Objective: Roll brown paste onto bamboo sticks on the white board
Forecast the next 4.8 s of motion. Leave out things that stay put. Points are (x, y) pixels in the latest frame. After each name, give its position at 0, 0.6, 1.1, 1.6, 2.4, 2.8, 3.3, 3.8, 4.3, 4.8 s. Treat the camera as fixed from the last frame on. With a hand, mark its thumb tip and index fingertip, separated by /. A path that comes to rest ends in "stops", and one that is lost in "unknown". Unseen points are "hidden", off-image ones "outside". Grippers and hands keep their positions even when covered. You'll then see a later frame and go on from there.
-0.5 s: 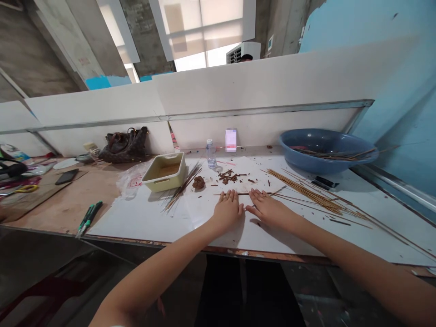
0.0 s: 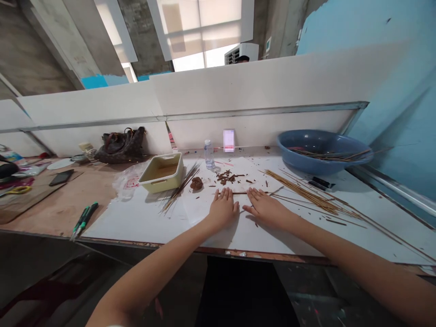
bamboo stick coated with brown paste: (241, 193) (239, 189) (241, 196) (241, 204) (239, 200) stops
left hand: (237, 199)/(232, 189) (233, 195)/(230, 186) (243, 208)/(241, 192) (243, 220)/(241, 203) (238, 208)/(234, 196) (237, 206)/(231, 194) (236, 207)/(230, 195) (235, 210)/(230, 198) (229, 202)/(229, 196) (233, 204)/(236, 195)
right hand: (243, 205)/(245, 190) (242, 199)/(245, 185) (241, 205)/(239, 191) (242, 220)/(241, 200) (240, 212)/(240, 196) (239, 210)/(240, 193) (241, 212)/(241, 194) (240, 213)/(241, 195) (242, 222)/(244, 199) (242, 215)/(241, 197)

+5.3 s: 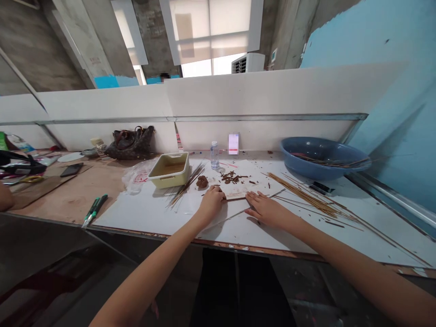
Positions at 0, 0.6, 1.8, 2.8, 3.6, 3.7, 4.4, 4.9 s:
left hand: (225, 200)/(227, 201) (238, 220)/(234, 202) (231, 205)/(227, 194) (227, 206)/(223, 196) (223, 208)/(219, 197) (223, 206)/(217, 195) (221, 211)/(217, 200) (220, 211)/(215, 200)
right hand: (245, 213)/(242, 197) (234, 220)/(234, 201) (233, 212)/(236, 194) (236, 213)/(238, 197) (236, 213)/(237, 196) (235, 210)/(238, 194) (239, 219)/(239, 200) (239, 217)/(240, 200)

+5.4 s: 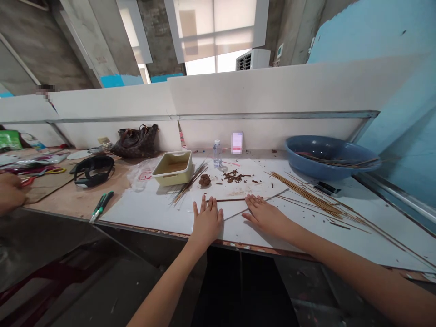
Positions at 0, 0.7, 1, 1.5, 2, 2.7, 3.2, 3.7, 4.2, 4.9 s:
left hand: (219, 210)/(216, 199) (218, 201)/(214, 192) (217, 210)/(214, 199) (216, 212)/(212, 200) (237, 211)/(232, 197) (233, 209)/(228, 199) (232, 209)/(226, 197) (230, 211)/(224, 199) (228, 212)/(222, 200) (224, 204)/(220, 194)

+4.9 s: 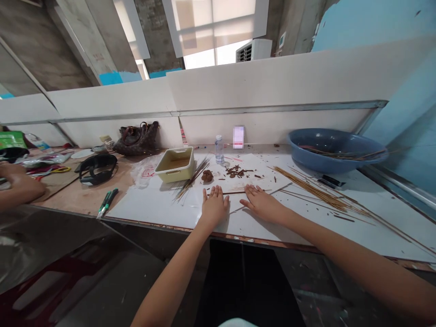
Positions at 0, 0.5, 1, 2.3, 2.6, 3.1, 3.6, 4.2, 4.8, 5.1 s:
left hand: (227, 198)/(222, 189) (226, 199)/(220, 190) (224, 198)/(219, 189) (221, 207)/(216, 196) (220, 200)/(215, 191) (218, 202)/(213, 193) (218, 201)/(211, 192) (236, 209)/(229, 197) (234, 212)/(228, 199) (233, 199)/(226, 189)
right hand: (240, 204)/(242, 190) (242, 206)/(243, 191) (242, 204)/(243, 190) (246, 213)/(247, 194) (244, 205)/(246, 190) (245, 207)/(247, 191) (246, 207)/(248, 190) (239, 218)/(239, 199) (240, 219)/(242, 199) (236, 205)/(241, 189)

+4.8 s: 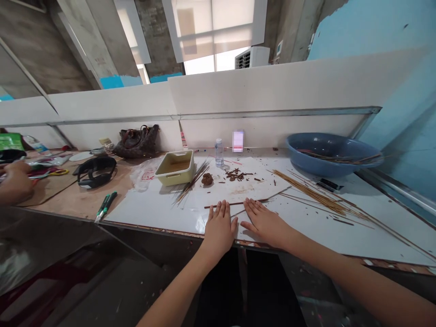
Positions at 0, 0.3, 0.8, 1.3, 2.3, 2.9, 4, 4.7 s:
left hand: (234, 215)/(228, 202) (233, 202)/(226, 192) (235, 214)/(227, 201) (233, 201)/(225, 189) (233, 209)/(225, 196) (231, 208)/(224, 195) (230, 207)/(225, 197) (248, 199)/(249, 198)
right hand: (240, 222)/(241, 203) (236, 208)/(241, 192) (246, 227)/(248, 205) (249, 206)/(251, 190) (251, 213)/(255, 193) (252, 211)/(252, 193) (271, 191)/(267, 188) (269, 193)/(269, 195)

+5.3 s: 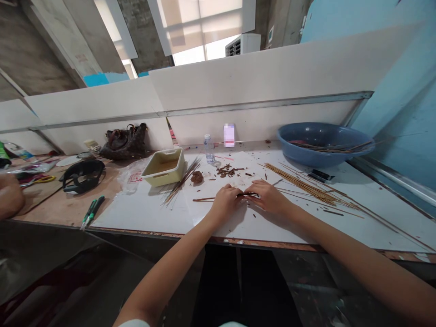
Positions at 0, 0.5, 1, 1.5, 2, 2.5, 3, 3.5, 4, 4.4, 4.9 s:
left hand: (243, 198)/(244, 198) (244, 197)/(245, 196) (238, 194)/(240, 194) (234, 192)/(235, 189) (233, 193)/(234, 193) (224, 198)/(225, 196) (228, 214)/(224, 198) (226, 211)/(222, 196) (223, 212)/(220, 198) (222, 206)/(217, 193) (222, 206)/(215, 194)
right hand: (246, 198)/(242, 196) (247, 195)/(244, 197) (254, 191)/(252, 192) (257, 175)/(255, 175) (232, 181)/(235, 186) (250, 192)/(247, 193) (224, 219)/(226, 200) (225, 217)/(227, 198) (227, 220)/(227, 198) (225, 211)/(227, 193) (226, 212)/(229, 194)

